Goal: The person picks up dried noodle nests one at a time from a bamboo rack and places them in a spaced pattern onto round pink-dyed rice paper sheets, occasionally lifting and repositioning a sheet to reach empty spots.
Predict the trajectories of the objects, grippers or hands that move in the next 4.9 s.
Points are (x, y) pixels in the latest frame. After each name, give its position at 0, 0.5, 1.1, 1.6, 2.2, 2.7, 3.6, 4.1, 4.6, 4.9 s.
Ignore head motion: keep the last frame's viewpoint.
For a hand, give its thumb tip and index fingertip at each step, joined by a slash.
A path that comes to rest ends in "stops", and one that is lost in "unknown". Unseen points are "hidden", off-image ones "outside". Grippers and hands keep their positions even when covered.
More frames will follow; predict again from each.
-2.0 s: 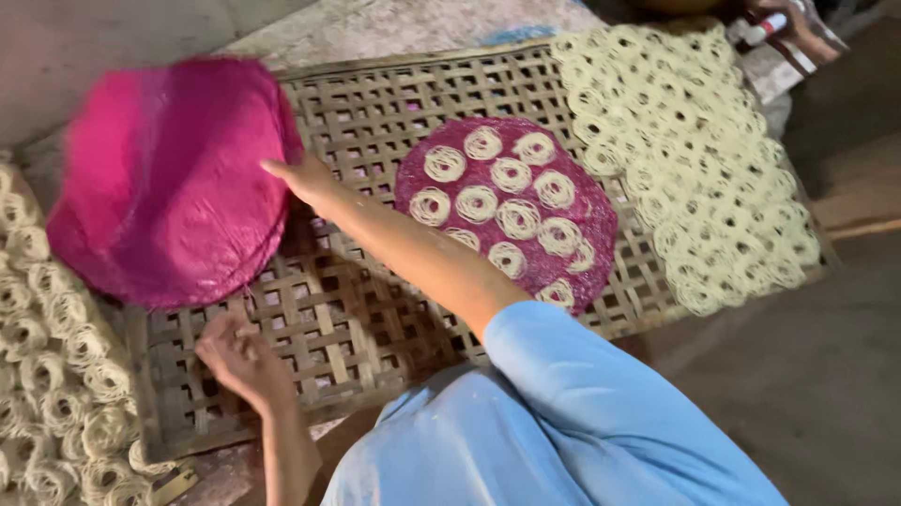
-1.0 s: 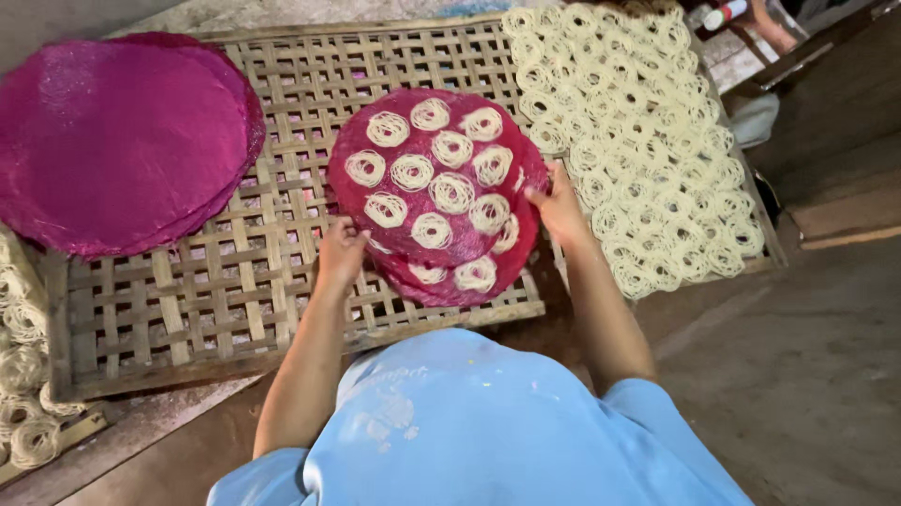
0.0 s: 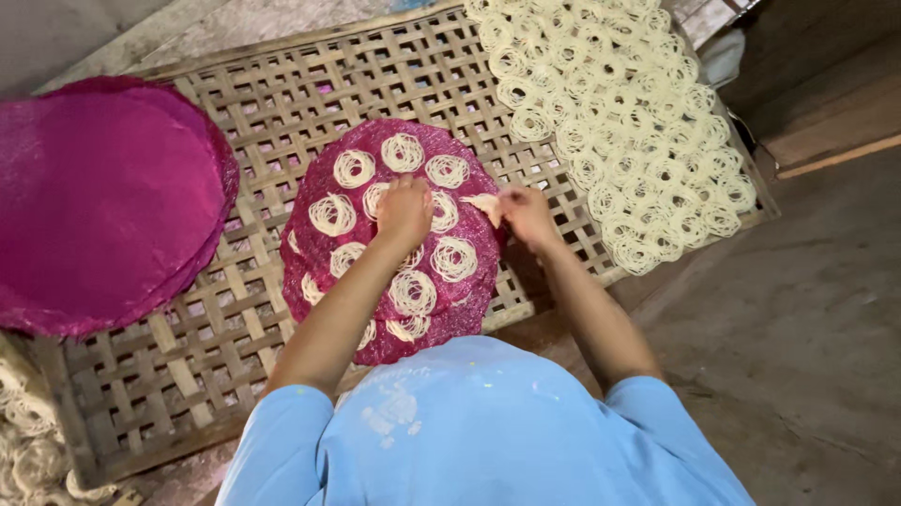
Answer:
noodle nest: (483, 207) (488, 205) (488, 205) (541, 154) (543, 148) (546, 155) stops
noodle nest: (441, 212) (441, 212) (442, 210) (443, 210) (445, 212) (555, 188) stops
noodle nest: (446, 170) (446, 170) (446, 170) (446, 170) (446, 170) (443, 166) (514, 221) (571, 206) (574, 214) (574, 214)
noodle nest: (403, 152) (403, 152) (403, 152) (403, 152) (403, 152) (403, 152) (403, 152) (405, 154) (510, 222) (571, 239)
left hand: (431, 202)/(424, 193) (437, 199)/(431, 195) (433, 202)/(427, 192) (436, 206)/(431, 192) (452, 206)/(452, 197) (473, 180)/(471, 161) (517, 220)/(508, 201) (401, 149)/(389, 130) (514, 233)/(512, 212) (455, 265)/(457, 234)
right hand: (497, 199)/(493, 202) (494, 197)/(496, 185) (494, 203)/(499, 199) (547, 137)/(550, 132) (549, 145)/(564, 126) (561, 180)/(554, 175) (519, 203)/(510, 201) (573, 210)/(588, 187) (527, 208)/(510, 206) (578, 242)/(579, 230)

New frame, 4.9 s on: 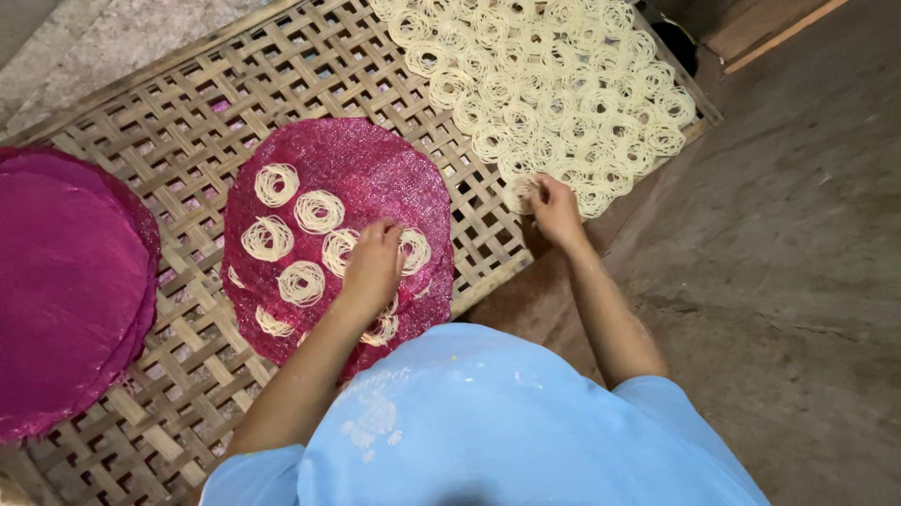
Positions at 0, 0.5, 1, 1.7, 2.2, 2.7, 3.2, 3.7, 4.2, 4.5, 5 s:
dark pink mesh round sheet: (339, 225) (339, 225) (339, 225) (339, 225) (339, 225) (339, 225) (339, 225) (324, 213) (335, 198) (331, 201) (316, 201)
noodle nest: (412, 252) (417, 255) (546, 224) (554, 220) (545, 213) hidden hidden hidden hidden hidden hidden
noodle nest: (276, 184) (276, 184) (276, 184) (276, 184) (277, 173) (343, 66) outside outside stops
noodle nest: (268, 238) (268, 238) (268, 238) (268, 238) (268, 238) (268, 238) (268, 238) (269, 220) (335, 206) (372, 166) outside
noodle nest: (320, 211) (320, 211) (320, 211) (320, 211) (320, 211) (320, 211) (320, 211) (324, 194) (321, 192) (320, 190) (276, 178)
noodle nest: (341, 252) (341, 252) (341, 252) (341, 252) (341, 252) (341, 252) (341, 252) (346, 232) (345, 243) (345, 236) (313, 221)
noodle nest: (301, 282) (301, 282) (301, 282) (301, 282) (301, 282) (301, 282) (301, 282) (301, 262) (294, 262) (290, 261) (248, 245)
noodle nest: (379, 291) (379, 291) (379, 291) (379, 291) (379, 291) (379, 291) (379, 291) (385, 281) (384, 284) (385, 284) (361, 272)
left hand: (406, 254)/(399, 222) (414, 249)/(410, 243) (438, 256)/(432, 235) (278, 213)/(256, 196) (263, 178)/(255, 177) (256, 172)/(217, 151) (239, 181)/(219, 174) (231, 194)/(236, 195) (284, 195)/(293, 199) (214, 187)/(230, 189) (265, 180)/(245, 161)
right hand: (528, 196)/(526, 182) (525, 209)/(536, 190) (553, 218)/(553, 202) (571, 209)/(581, 186) (377, 186)/(372, 168) (321, 49)/(314, 46) outside (308, 109)/(300, 95) (339, 201)/(336, 203) (356, 142)/(349, 145) outside

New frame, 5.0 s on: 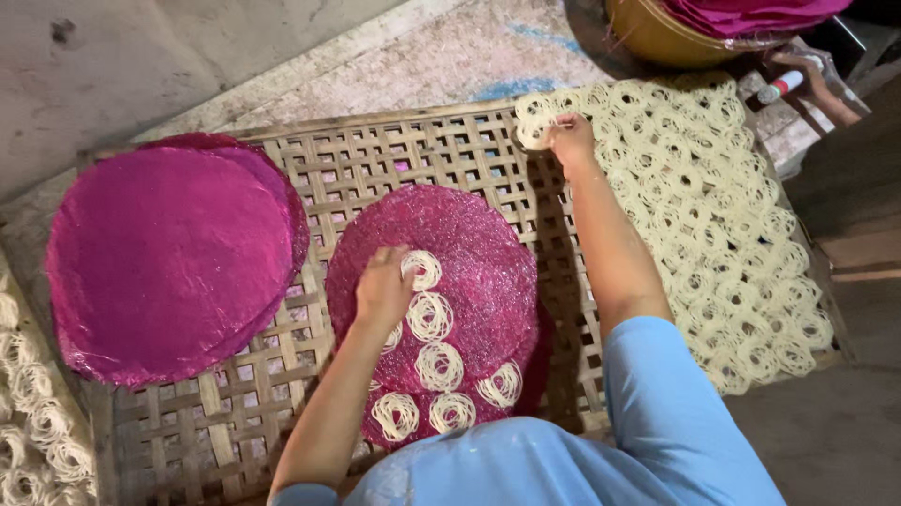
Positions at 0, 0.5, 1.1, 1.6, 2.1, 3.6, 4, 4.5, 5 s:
dark pink mesh round sheet: (434, 288) (434, 288) (434, 288) (434, 288) (434, 288) (434, 288) (434, 288) (448, 312) (472, 295)
noodle nest: (421, 270) (428, 269) (556, 169) (549, 165) (553, 172) stops
noodle nest: (429, 316) (429, 316) (429, 316) (437, 320) (511, 299) (561, 209) stops
noodle nest: (391, 333) (391, 333) (391, 333) (391, 333) (391, 333) (574, 243) stops
noodle nest: (438, 365) (438, 365) (438, 365) (438, 365) (438, 365) (438, 365) (441, 366) (494, 382) (537, 339)
left hand: (412, 268)/(402, 245) (430, 266)/(422, 257) (439, 322)/(434, 290) (426, 315)/(422, 299) (472, 334)/(466, 309) (451, 390)/(446, 359) (434, 384)/(426, 367) (509, 417)/(498, 392) (475, 401)/(471, 370)
right hand: (541, 118)/(550, 111) (516, 175)/(519, 177) (557, 158)/(555, 139) (550, 177)/(562, 148) (523, 293)/(518, 284) (571, 235)/(568, 209) (565, 243)/(574, 212) (507, 378)/(494, 385) (552, 338)/(548, 323)

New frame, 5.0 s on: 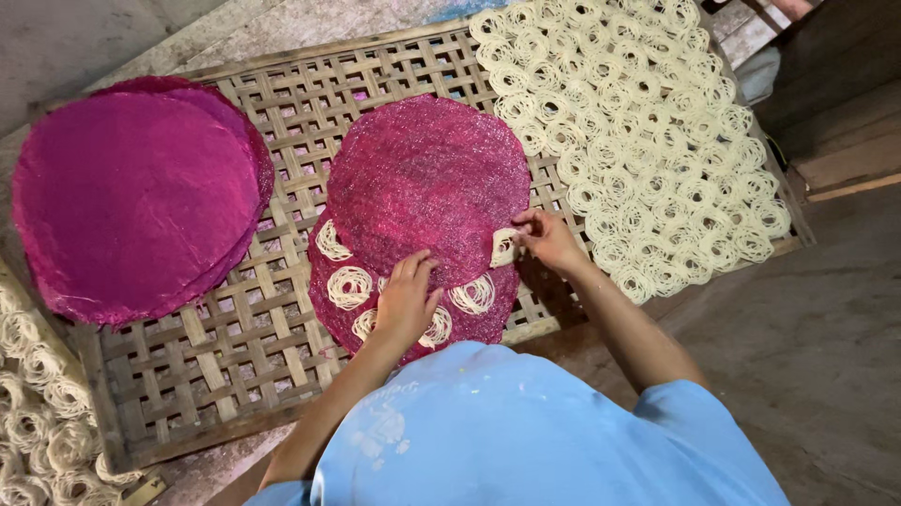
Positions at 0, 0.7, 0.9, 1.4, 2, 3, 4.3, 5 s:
dark pink mesh round sheet: (429, 190) (427, 191) (426, 183) (376, 214) (345, 217) (141, 213) stops
noodle nest: (505, 246) (541, 163) (538, 170) (546, 153) (539, 165) (541, 172) hidden hidden
noodle nest: hidden hidden (481, 246) (481, 246) (481, 246) (518, 216) (555, 209) (555, 209)
noodle nest: hidden hidden hidden hidden (450, 203) (450, 203) (556, 241) (568, 238)
noodle nest: hidden hidden hidden hidden hidden (440, 251) (440, 251) (467, 270)
left hand: (442, 290)/(436, 262) (434, 293)/(432, 265) (420, 281)/(420, 269) (279, 284)/(284, 273) (246, 254)/(236, 222) (435, 224)/(435, 202) (451, 257)/(446, 223) (480, 279)/(475, 252)
right hand: (514, 234)/(510, 220) (552, 149)/(555, 132) (544, 160)/(551, 141) (545, 139)/(551, 118) (553, 162)/(561, 137) (529, 205)/(527, 204) (566, 235)/(566, 220) (517, 270)/(496, 273)

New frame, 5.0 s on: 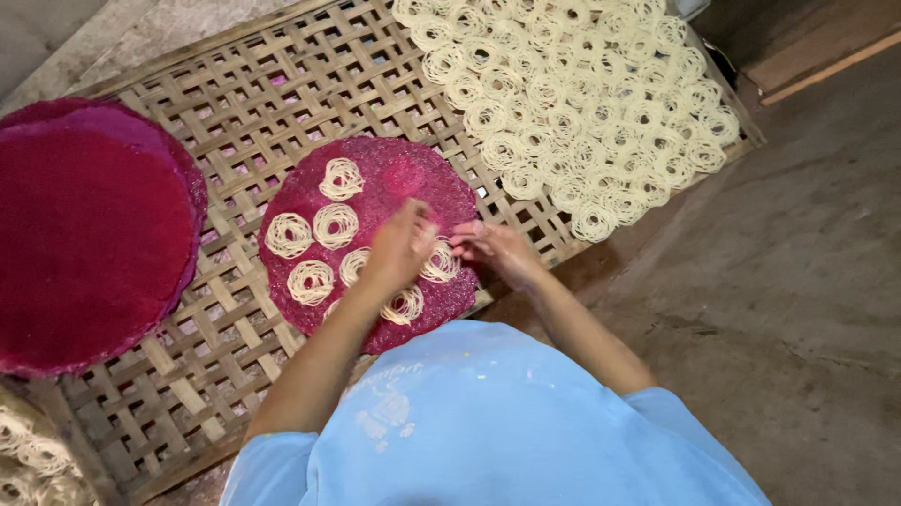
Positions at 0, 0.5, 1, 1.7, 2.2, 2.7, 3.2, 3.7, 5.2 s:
dark pink mesh round sheet: (370, 242) (370, 242) (370, 242) (370, 242) (370, 242) (370, 242) (370, 242) (245, 156) (306, 195)
noodle nest: (424, 232) (537, 215) (540, 212) (540, 212) (540, 212) hidden hidden hidden hidden
noodle nest: (439, 260) (444, 261) (468, 268) (563, 238) (550, 228) hidden hidden hidden hidden
noodle nest: (341, 179) (341, 179) (341, 179) (341, 179) (347, 172) (385, 64) outside outside outside
noodle nest: (335, 225) (335, 225) (335, 225) (335, 225) (335, 225) (335, 225) (335, 225) (289, 191) (368, 3)
noodle nest: (356, 267) (356, 267) (356, 267) (356, 267) (356, 267) (356, 267) (356, 267) (321, 230) (301, 216)
noodle nest: (287, 235) (287, 235) (287, 235) (287, 235) (287, 235) (287, 235) (287, 235) (246, 204) (219, 203)
left hand: (439, 239)/(428, 213) (438, 263)/(437, 238) (479, 282)/(469, 255) (356, 195)/(348, 176) (337, 171)/(328, 165) (301, 172)/(276, 150) (278, 184)/(264, 178) (225, 167)/(209, 154) (292, 223)/(281, 208)
right hand: (476, 223)/(456, 231) (541, 212)/(547, 193) (501, 264)/(491, 260) (561, 243)/(575, 211) (443, 208)/(438, 185) (376, 56)/(364, 46) outside (384, 32)/(381, 5) outside

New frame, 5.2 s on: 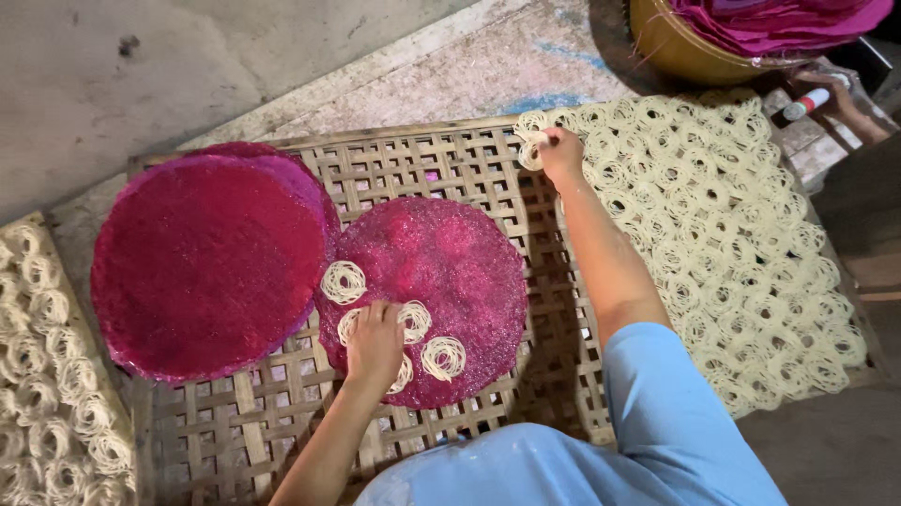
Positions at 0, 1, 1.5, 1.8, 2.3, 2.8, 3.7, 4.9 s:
noodle nest: (412, 322) (535, 232) (547, 185) (541, 190) (550, 195) stops
noodle nest: (342, 281) (342, 281) (342, 281) (342, 281) (350, 283) (347, 289) (419, 280) (556, 227)
left hand: (403, 326)/(397, 308) (428, 318)/(419, 301) (331, 336)/(317, 324) (342, 318)/(324, 312) (363, 299)/(355, 292) (371, 306)/(347, 289) (402, 274)/(405, 262) (448, 375)/(439, 359)
right hand: (533, 133)/(537, 123) (540, 238)/(529, 223) (554, 179)/(557, 164) (534, 200)/(542, 176) (473, 278)/(470, 258) (465, 282)/(462, 269) (444, 277)/(430, 277) (523, 299)/(524, 291)

